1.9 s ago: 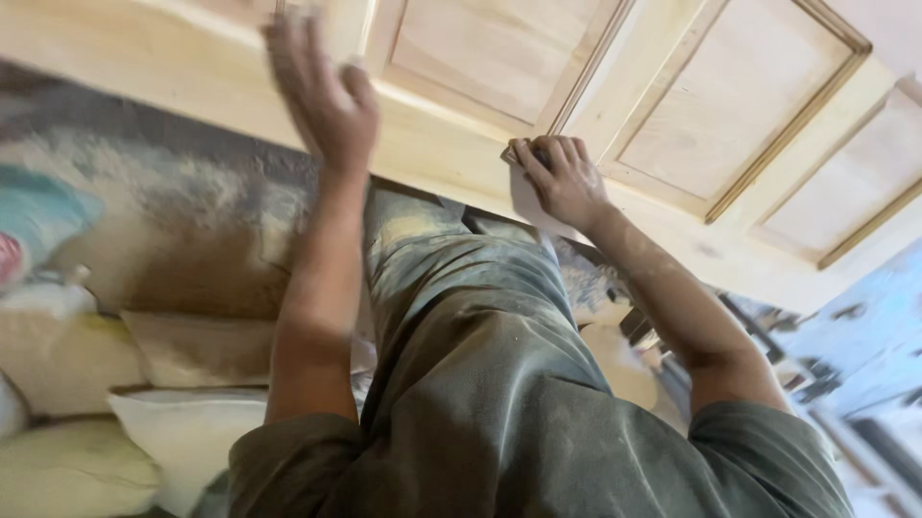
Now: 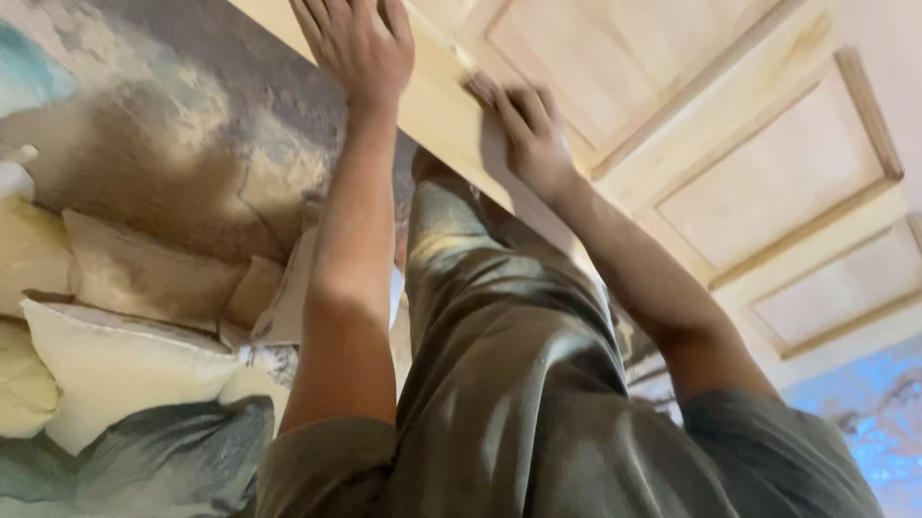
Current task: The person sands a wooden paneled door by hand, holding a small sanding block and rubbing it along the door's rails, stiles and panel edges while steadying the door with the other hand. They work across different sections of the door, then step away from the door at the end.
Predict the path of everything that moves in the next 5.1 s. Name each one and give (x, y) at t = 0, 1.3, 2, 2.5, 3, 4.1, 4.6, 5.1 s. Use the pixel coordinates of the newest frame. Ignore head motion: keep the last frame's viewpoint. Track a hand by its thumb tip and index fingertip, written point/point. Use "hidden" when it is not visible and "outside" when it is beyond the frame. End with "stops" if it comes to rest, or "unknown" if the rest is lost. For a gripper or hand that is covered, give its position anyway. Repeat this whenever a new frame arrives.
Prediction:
small dark sanding block: (481, 89) (473, 67) (478, 75) (466, 70) (472, 69) (448, 66) (457, 97) (484, 32)
right hand: (512, 126)/(498, 88) (470, 65)/(497, 54) (469, 86)/(475, 78) (458, 73)/(464, 66) (475, 96)/(485, 62) (438, 98)/(455, 59) (461, 106)/(466, 114) (483, 38)/(493, 32)

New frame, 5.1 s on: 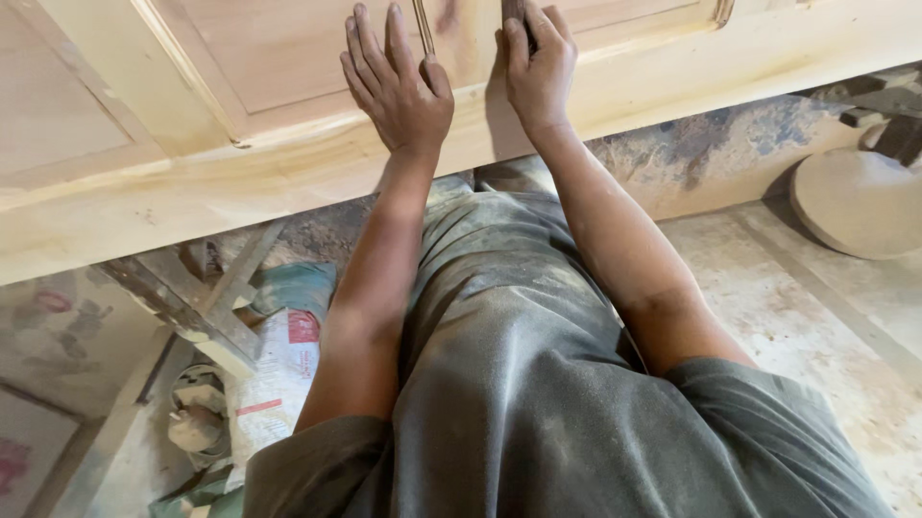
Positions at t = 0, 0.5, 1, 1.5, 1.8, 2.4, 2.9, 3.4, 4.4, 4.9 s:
small dark sanding block: (514, 16) (508, 16) outside outside outside outside outside outside outside outside
right hand: (518, 21)/(520, 7) (514, 38)/(530, 2) outside outside outside (494, 13)/outside outside outside outside outside

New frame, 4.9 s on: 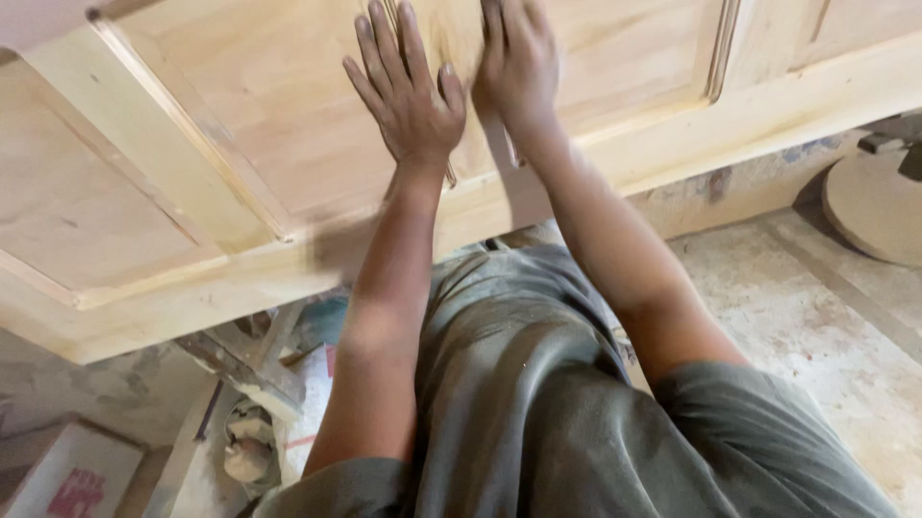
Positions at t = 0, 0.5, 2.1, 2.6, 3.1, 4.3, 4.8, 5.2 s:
small dark sanding block: (491, 13) (503, 73) hidden (506, 45) (532, 55) hidden hidden (556, 97)
right hand: (496, 24)/(496, 16) (512, 85)/(511, 68) unknown

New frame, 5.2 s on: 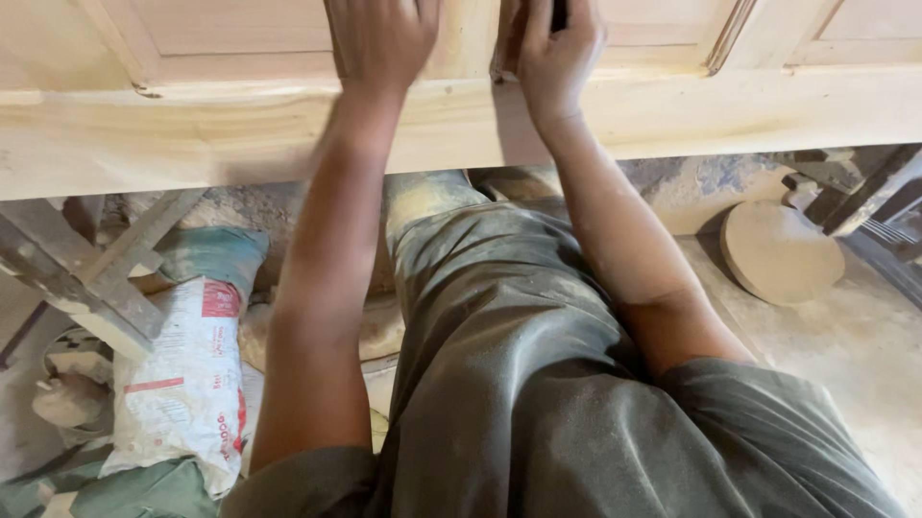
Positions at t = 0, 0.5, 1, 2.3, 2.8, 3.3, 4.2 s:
small dark sanding block: (558, 14) outside outside outside hidden hidden outside

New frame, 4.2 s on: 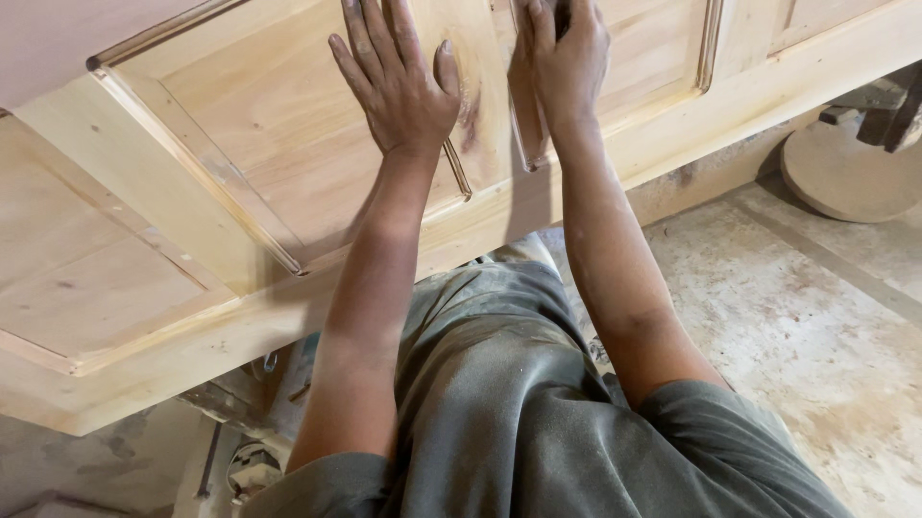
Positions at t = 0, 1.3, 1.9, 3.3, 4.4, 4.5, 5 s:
small dark sanding block: (559, 16) outside outside outside (544, 93) (540, 50) outside
right hand: outside outside outside outside (534, 68)/(543, 72) (536, 73)/(547, 79) outside

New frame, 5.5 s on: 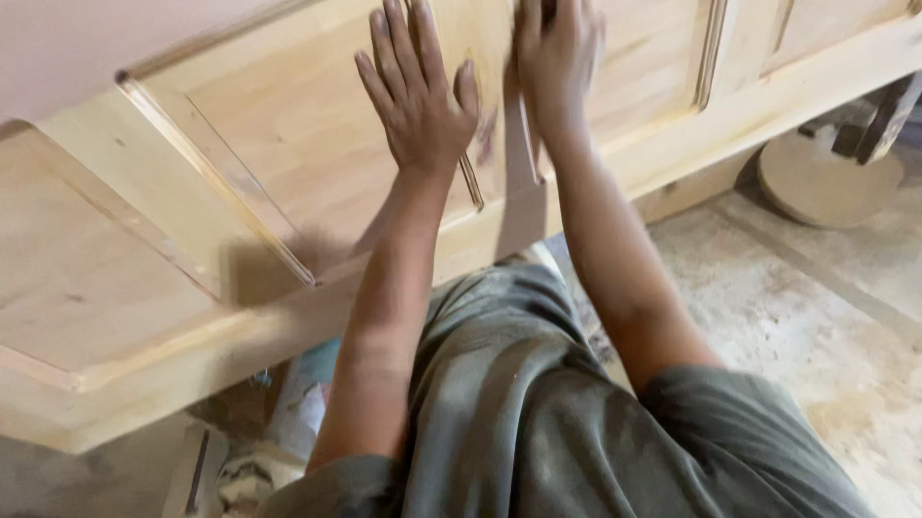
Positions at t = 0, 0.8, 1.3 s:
small dark sanding block: (547, 11) (540, 33) (518, 77)
right hand: outside (537, 61)/(550, 59) (517, 82)/(525, 90)

